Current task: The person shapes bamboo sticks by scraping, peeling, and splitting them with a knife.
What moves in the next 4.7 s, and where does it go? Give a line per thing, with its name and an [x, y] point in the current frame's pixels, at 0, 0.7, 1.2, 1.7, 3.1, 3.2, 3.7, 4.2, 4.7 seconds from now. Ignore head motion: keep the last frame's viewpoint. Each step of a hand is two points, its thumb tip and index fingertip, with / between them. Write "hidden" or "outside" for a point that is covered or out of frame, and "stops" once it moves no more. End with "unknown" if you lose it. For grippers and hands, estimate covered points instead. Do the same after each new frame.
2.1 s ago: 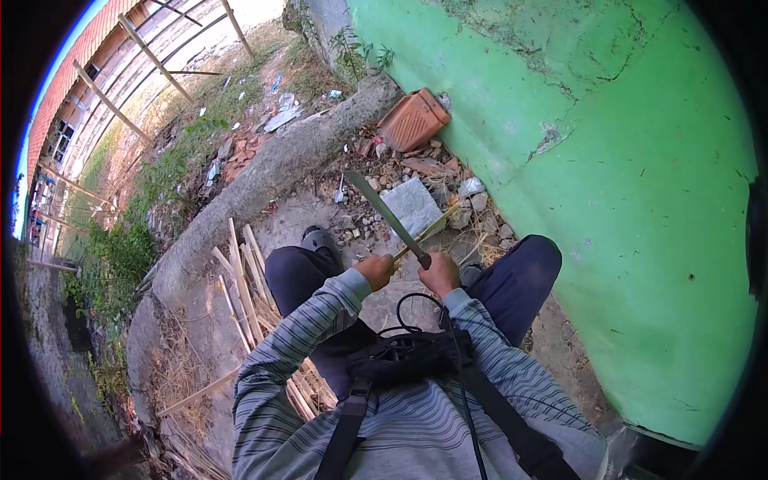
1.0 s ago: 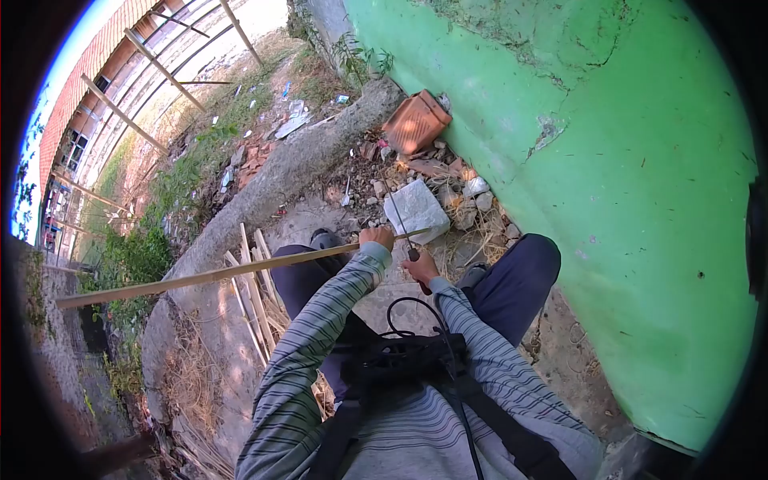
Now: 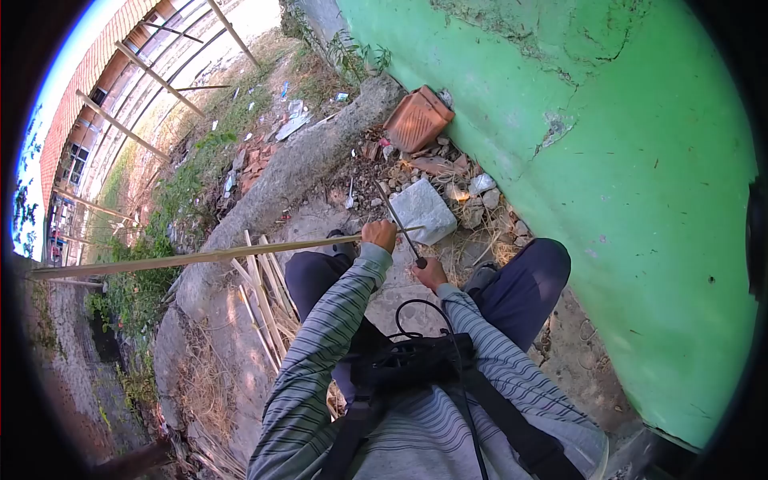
long knife with brown wooden handle: [403, 233] [407, 236] [409, 234] [408, 234] [421, 237] [411, 235] [404, 242] [402, 232] [396, 234]

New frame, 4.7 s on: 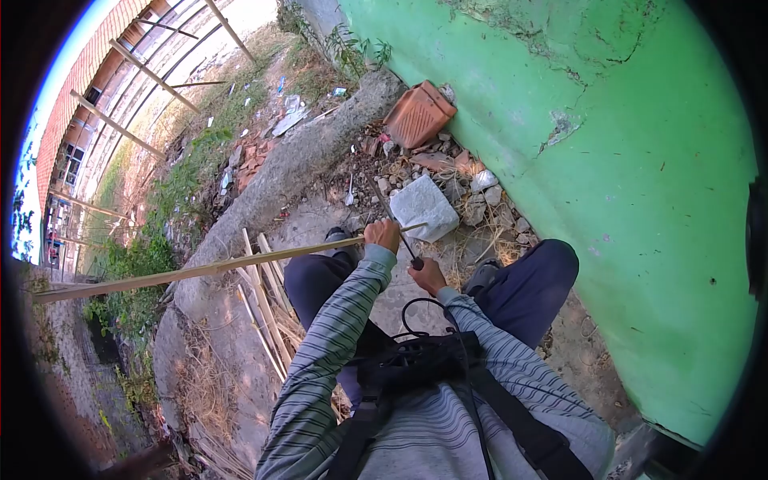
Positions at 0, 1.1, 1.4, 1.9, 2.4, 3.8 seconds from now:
long knife with brown wooden handle: [400, 233] [408, 231] [401, 240] [400, 230] [417, 211] [442, 230]
long pointed bamboo strip: [258, 258] [259, 264] [259, 259] [260, 262] [248, 288] [99, 208]
left hand: [393, 230]/[390, 234] [389, 231]/[388, 234] [389, 231]/[387, 235] [387, 233]/[385, 237] [348, 250]/[344, 253] [86, 199]/[97, 183]
right hand: [409, 267]/[415, 268] [419, 269]/[425, 271] [409, 270]/[415, 269] [415, 267]/[420, 269] [424, 255]/[430, 253] [429, 252]/[436, 261]

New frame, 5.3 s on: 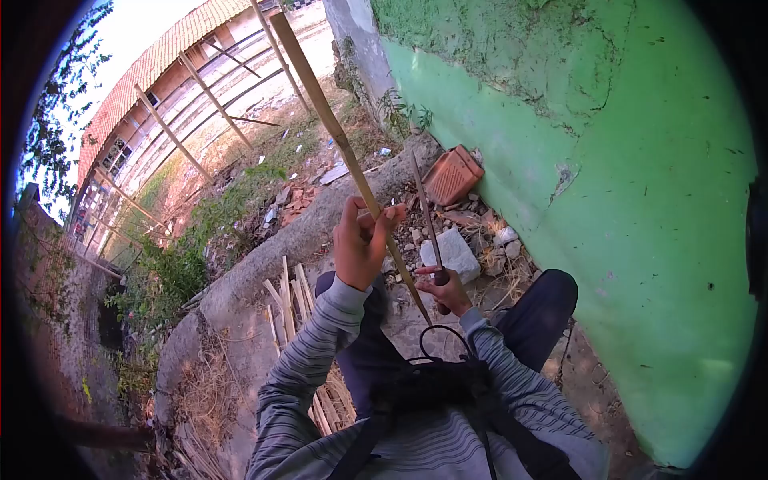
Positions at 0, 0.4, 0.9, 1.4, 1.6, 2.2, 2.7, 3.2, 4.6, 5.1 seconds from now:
long knife with brown wooden handle: [430, 228] [421, 235] [415, 252] [398, 236] [391, 240] [428, 231] [447, 188] [394, 197] [396, 188] [392, 183]
long pointed bamboo strip: [364, 186] [375, 182] [382, 177] [407, 175] [406, 177] [378, 178] [360, 172] [359, 140] [374, 153] [371, 157]
left hand: [387, 211]/[375, 211] [399, 217]/[390, 212] [407, 223]/[393, 209] [356, 130]/[336, 102] [402, 108]/[373, 70] [364, 77]/[365, 58] [319, 30]/[338, 29] [324, 44]/[341, 34] [341, 44]/[353, 40] [327, 49]/[345, 47]
right hand: [419, 286]/[421, 276] [419, 293]/[418, 291] [409, 303]/[418, 294] [406, 305]/[419, 297] [405, 305]/[417, 300] [433, 283]/[438, 286] [467, 244]/[450, 268] [417, 251]/[407, 282] [401, 243]/[404, 255] [393, 239]/[407, 252]

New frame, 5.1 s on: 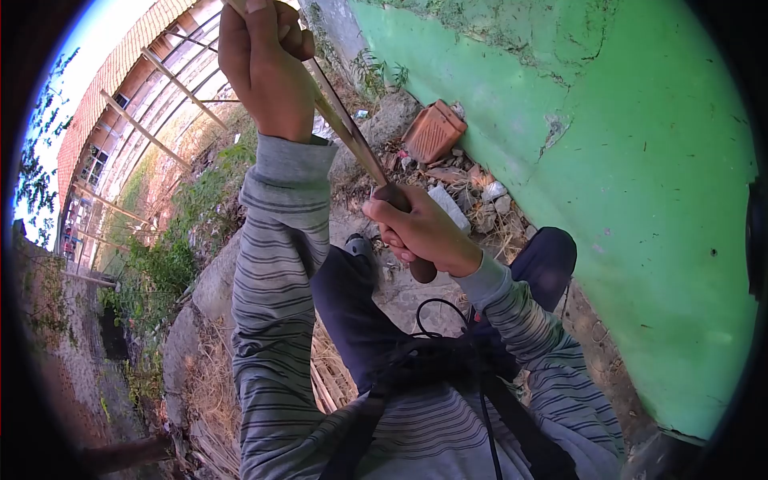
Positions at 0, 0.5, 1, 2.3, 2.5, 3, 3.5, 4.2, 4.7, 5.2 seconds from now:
long knife with brown wooden handle: [361, 144] [365, 153] [376, 179] [388, 180] [365, 148] [350, 131] [340, 133] [353, 151] [365, 174] [389, 196]
long pointed bamboo strip: [328, 114] [335, 123] [333, 127] [325, 122] [326, 117] [319, 110] [311, 115] [317, 130] [313, 136] [320, 136]
left hand: outside outside outside [228, 31]/[255, 70] [238, 25]/[260, 68] [240, 21]/[270, 67] [233, 29]/[262, 72] [221, 38]/[253, 79] [216, 44]/[249, 84] unknown
right hand: [369, 209]/[387, 222] [371, 216]/[387, 228] [382, 223]/[394, 234] [396, 226]/[406, 237] [384, 194]/[392, 220] [373, 142]/[367, 203] [362, 152]/[365, 205] [372, 178]/[380, 215] [379, 194]/[385, 226] [396, 209]/[402, 233]

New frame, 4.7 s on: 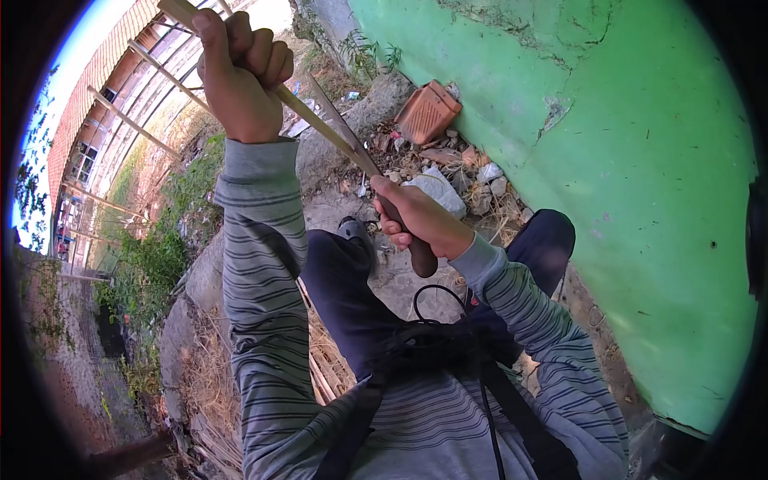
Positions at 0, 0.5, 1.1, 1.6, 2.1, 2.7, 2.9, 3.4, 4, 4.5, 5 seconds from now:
long knife with brown wooden handle: [361, 155] [385, 178] [397, 189] [407, 203] [417, 202] [413, 192] [396, 166] [394, 169] [406, 197] [405, 201] [411, 217]
long pointed bamboo strip: [305, 113] [314, 113] [325, 112] [327, 112] [343, 99] [349, 99] [345, 100] [338, 104] [336, 109] [335, 109] [307, 138]
right hand: [377, 176]/[383, 210] [393, 191]/[400, 217] [399, 221]/[411, 226] [413, 236]/[420, 238] [417, 237]/[427, 240] [418, 231]/[428, 237] [406, 212]/[419, 219] [413, 193]/[417, 223] [417, 216]/[423, 238] [415, 220]/[421, 240] [413, 248]/[423, 254]

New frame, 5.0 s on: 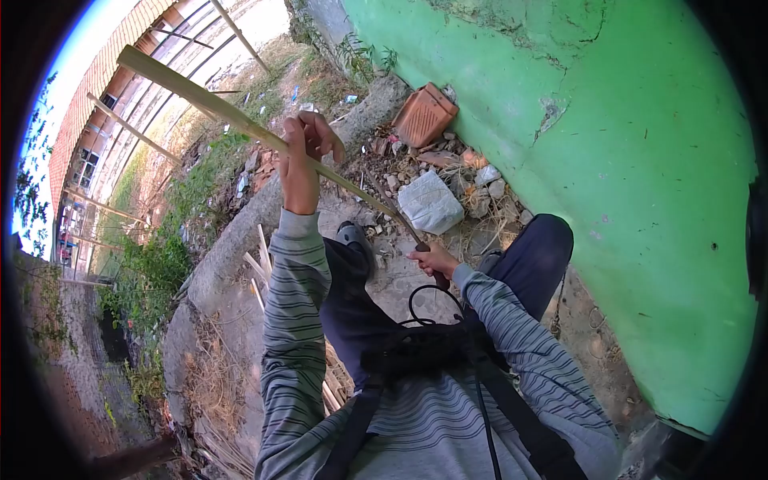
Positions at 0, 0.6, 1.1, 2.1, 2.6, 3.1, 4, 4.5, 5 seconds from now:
long knife with brown wooden handle: [406, 223] [383, 202] [372, 195] [387, 205] [379, 175] [353, 187] [367, 197] [362, 197] [369, 203]
long pointed bamboo strip: [293, 152] [300, 142] [293, 144] [278, 156] [286, 146] [273, 140] stops
left hand: [291, 122]/[320, 127] [290, 116]/[319, 149] [282, 119]/[307, 153] [278, 126]/[302, 153] [268, 111]/[277, 100] [214, 117]/[260, 115] [225, 104]/[263, 114] [227, 102]/[264, 115] [220, 108]/[258, 118]
right hand: [408, 254]/[418, 259] [392, 244]/[401, 252] [392, 241]/[400, 247] [397, 250]/[407, 253] [402, 208]/[405, 230] [382, 219]/[392, 245] [384, 218]/[397, 241] stops

